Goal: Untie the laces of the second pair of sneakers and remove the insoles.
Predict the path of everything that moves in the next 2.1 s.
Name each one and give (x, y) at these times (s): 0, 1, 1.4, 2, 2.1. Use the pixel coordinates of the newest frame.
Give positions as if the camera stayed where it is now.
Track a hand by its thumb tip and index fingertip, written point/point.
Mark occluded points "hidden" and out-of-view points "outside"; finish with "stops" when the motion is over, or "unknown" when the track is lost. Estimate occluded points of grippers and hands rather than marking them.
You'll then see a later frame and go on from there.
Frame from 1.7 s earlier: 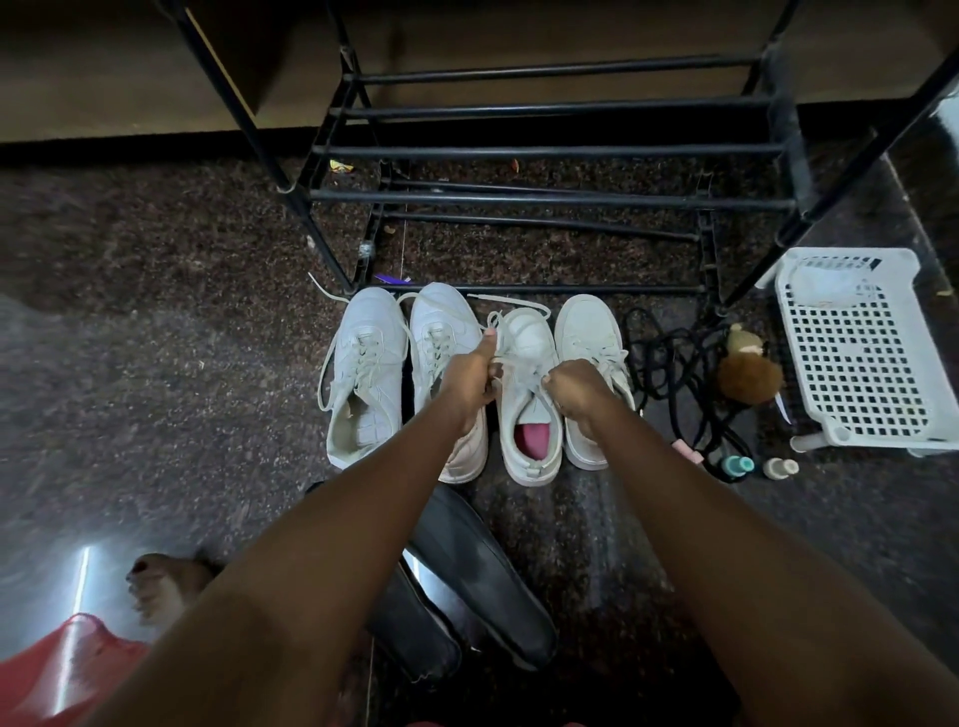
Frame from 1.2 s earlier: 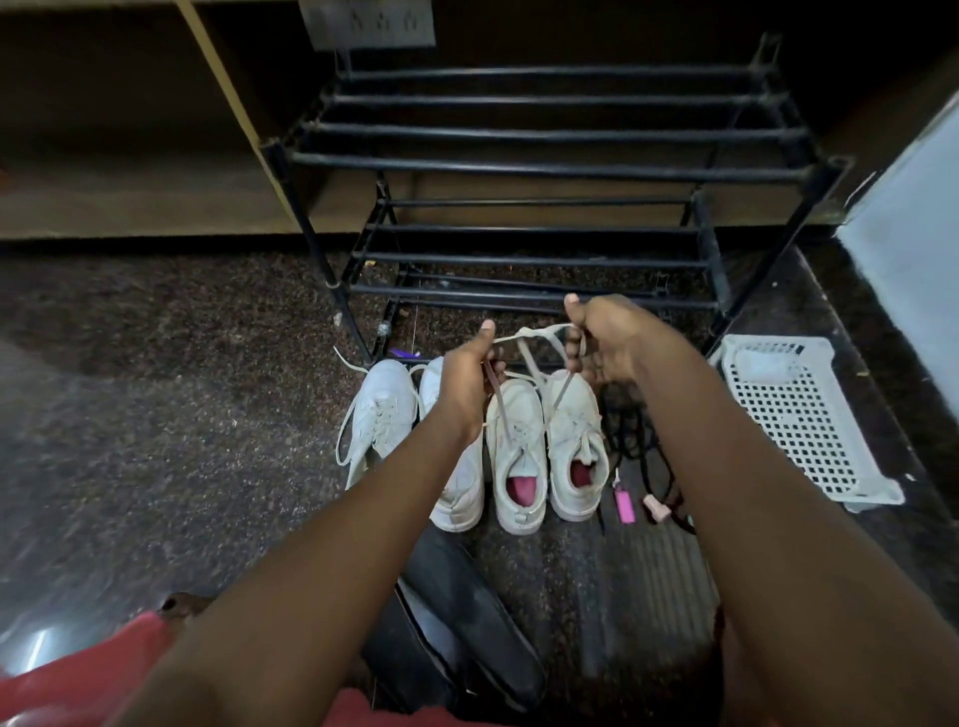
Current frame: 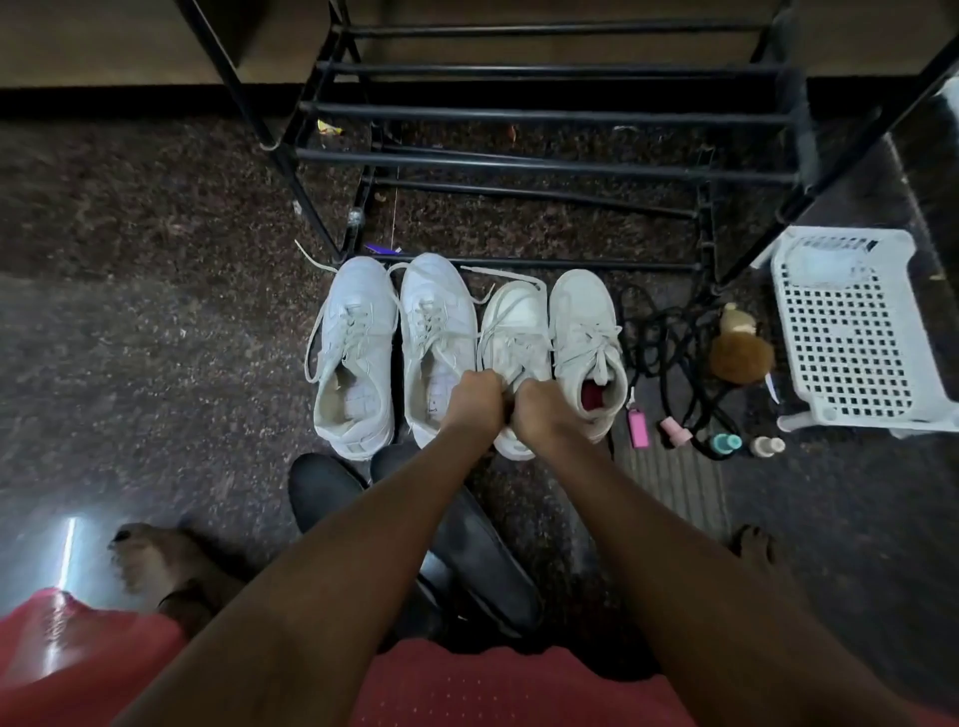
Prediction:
right hand: (518, 405)/(521, 405) (514, 389)/(521, 384) (495, 385)/(515, 381) (504, 385)/(505, 385) (522, 395)/(515, 395)

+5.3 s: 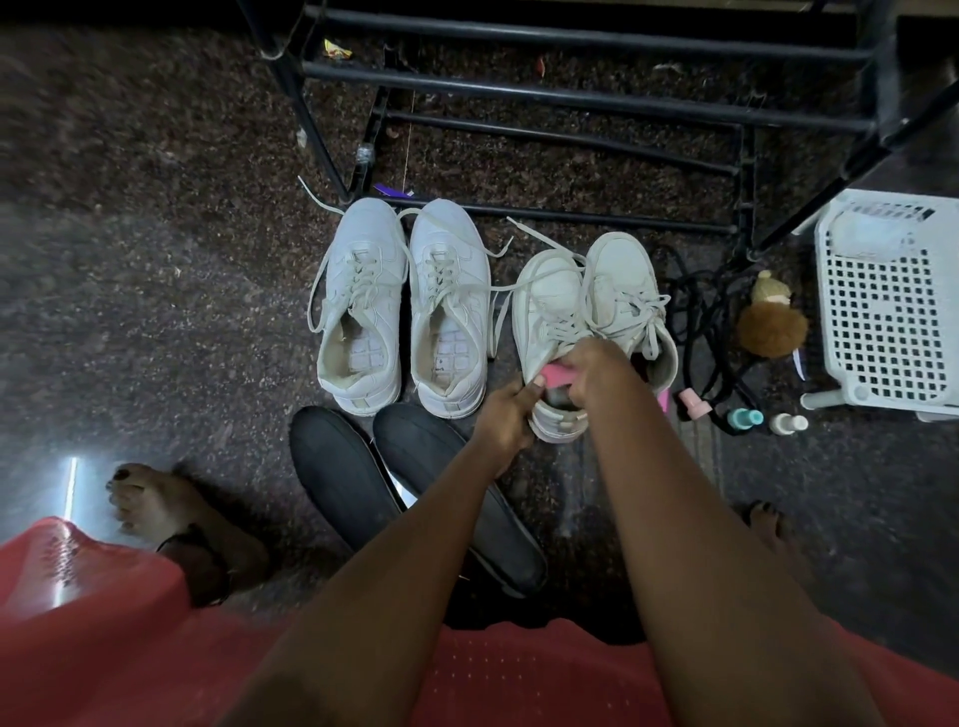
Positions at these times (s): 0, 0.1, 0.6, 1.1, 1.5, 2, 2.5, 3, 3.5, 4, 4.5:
off-white sneaker: (551, 337) (553, 339) (551, 334) (547, 333) (559, 338) (559, 331) (558, 333) (557, 323) (531, 284) stops
pink insole: (557, 375) (564, 367) (565, 369) (566, 371) (567, 372) (563, 372) (568, 359) (574, 356) (625, 384) (577, 508) (570, 476)
left hand: (544, 386)/(551, 396) (549, 381)/(552, 396) (541, 393)/(541, 395) (537, 399)/(539, 397) (555, 382)/(553, 379) (542, 391)/(553, 369) (538, 390)/(538, 369) (564, 397)/(584, 394) (546, 347)/(526, 337) (520, 457)/(540, 453) (517, 436)/(523, 413)
right hand: (565, 360)/(550, 360) (573, 356)/(544, 353) (563, 357)/(564, 363) (553, 366)/(585, 354) (574, 368)/(570, 361) (578, 373)/(573, 372) (581, 351)/(584, 350) (578, 362)/(572, 356) (646, 431)/(648, 411) (588, 541)/(586, 547) (596, 514)/(606, 500)

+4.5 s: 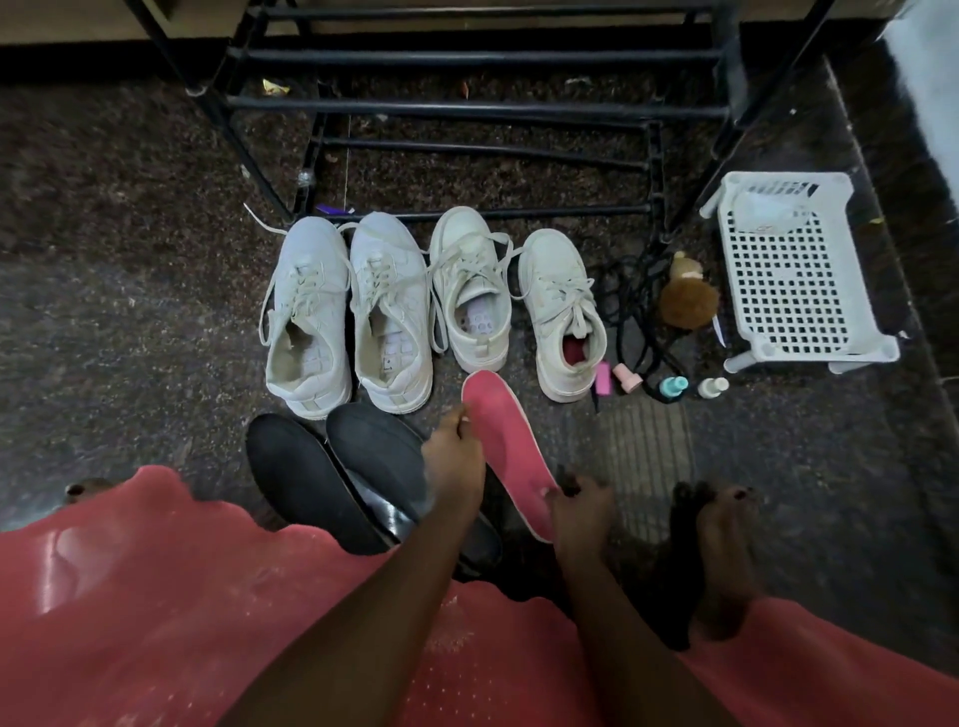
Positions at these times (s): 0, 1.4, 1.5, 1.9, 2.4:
left hand: (459, 420)/(465, 400) (565, 262)/(569, 289) (558, 234)/(575, 260) (533, 290)/(551, 291) (557, 311)/(566, 310)

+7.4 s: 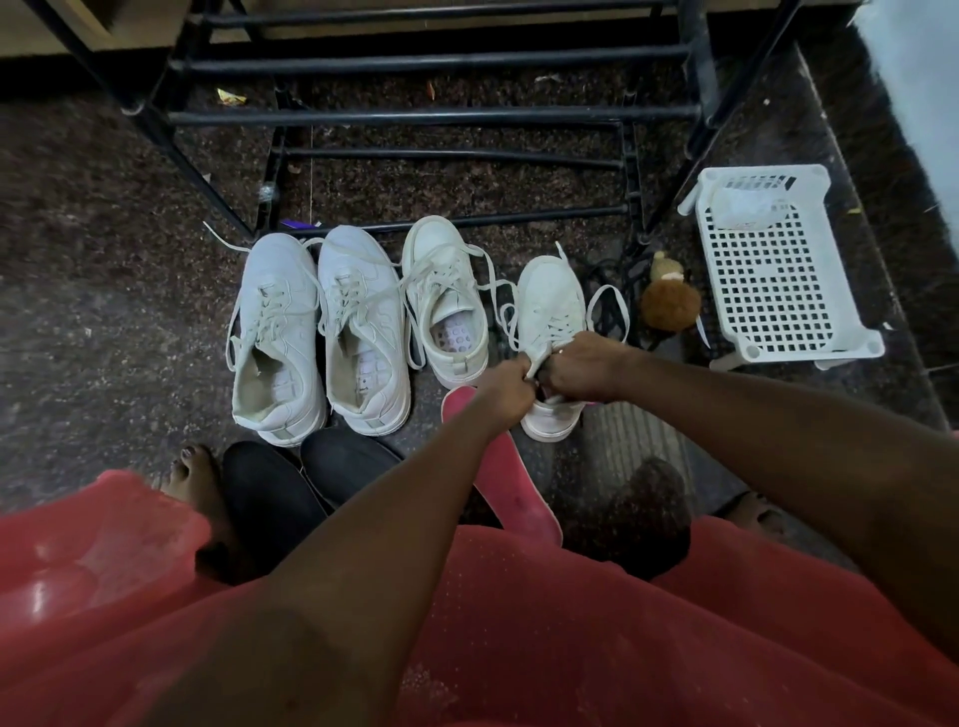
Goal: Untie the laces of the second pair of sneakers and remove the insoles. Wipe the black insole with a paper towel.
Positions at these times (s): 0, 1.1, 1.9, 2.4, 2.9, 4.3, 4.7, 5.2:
off-white sneaker: (550, 342) (572, 352) (543, 319) (540, 279) stops
pink insole: (503, 477) (503, 477) (503, 477) (503, 477) (504, 482) (539, 472) stops
pink insole: hidden (563, 389) (578, 354) (634, 416) (572, 469) hidden hidden (568, 469)
white paper towel: (748, 207) (748, 207) (748, 207) (748, 207) (748, 207) (754, 196) (741, 197) (765, 248)
left hand: (527, 389)/(531, 386) (522, 397)/(547, 381) (537, 378)/(527, 366) (527, 317)/(533, 319) (494, 398)/(501, 371) (725, 229)/(725, 203) (718, 227)/(733, 183) (653, 261)/(674, 242)
right hand: (553, 374)/(553, 371) (583, 410)/(550, 377) (584, 383)/(578, 357) (681, 490)/(682, 476) (605, 515)/(590, 517) (767, 201)/(754, 201) (755, 187)/(769, 193) (782, 264)/(746, 267)

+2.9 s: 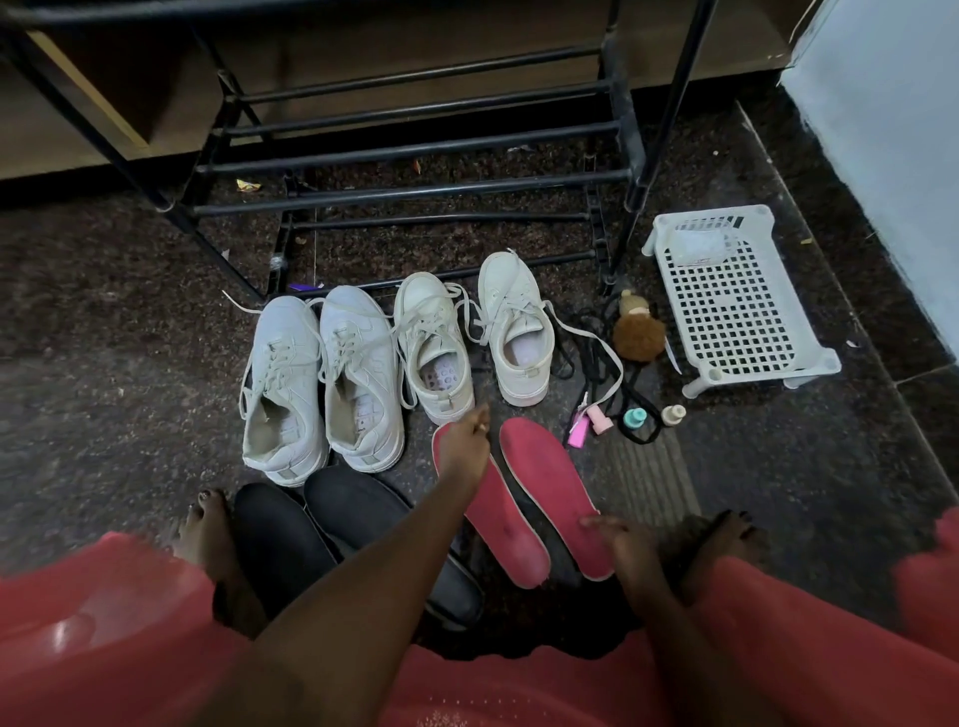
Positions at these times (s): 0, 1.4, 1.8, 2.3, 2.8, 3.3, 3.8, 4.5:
pink insole: (496, 513) (532, 504) stops
black insole: (282, 547) (282, 547) (282, 547) (282, 547) (282, 547) (325, 564) (162, 547) (293, 676)
white paper towel: (698, 246) (702, 236) (692, 237) (696, 283) (398, 501) (369, 543) (199, 529) (116, 566)
left hand: (478, 431)/(485, 406) (679, 266)/(678, 243) (673, 265)/(683, 226) (595, 301)/(617, 283) (282, 545)/(282, 519) (306, 549)/(289, 556) (72, 535)/(133, 478) outside/(277, 453)
right hand: (592, 540)/(574, 540) (715, 240)/(705, 240) (704, 228)/(719, 232) (710, 295)/(691, 300) (408, 503)/(403, 490) (377, 549)/(379, 533) (239, 507)/(215, 501) (168, 536)/(138, 504)

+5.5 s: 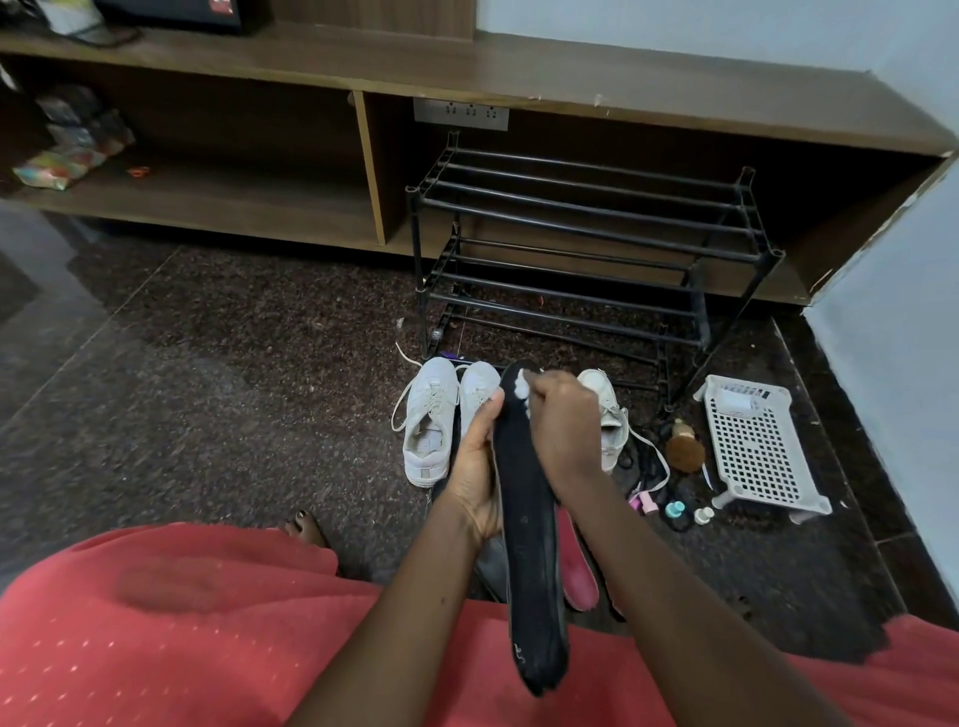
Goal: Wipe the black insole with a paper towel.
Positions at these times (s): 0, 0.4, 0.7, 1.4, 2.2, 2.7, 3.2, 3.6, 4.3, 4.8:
black insole: (529, 532) (528, 547) (515, 535) (527, 542) (512, 537) (515, 529) (513, 517) (504, 509) (516, 471) (499, 484)
white paper towel: (523, 387) (516, 383) (489, 409) (534, 387) (490, 424) (519, 374) (522, 401) (514, 448) (488, 456) (476, 467)
left hand: (505, 396)/(553, 415) (506, 414)/(554, 426) (488, 412)/(530, 420) (505, 422)/(552, 434) (479, 412)/(531, 424) (482, 409)/(536, 421) (461, 405)/(517, 413) (452, 408)/(512, 419) (492, 395)/(546, 411) (460, 393)/(527, 409)
right hand: (542, 403)/(524, 388) (525, 411)/(515, 401) (496, 454)/(482, 439) (548, 408)/(540, 402) (505, 437)/(491, 426) (539, 390)/(526, 382) (548, 421)/(528, 417) (531, 472)/(514, 472) (498, 462)/(481, 469) (500, 482)/(470, 479)

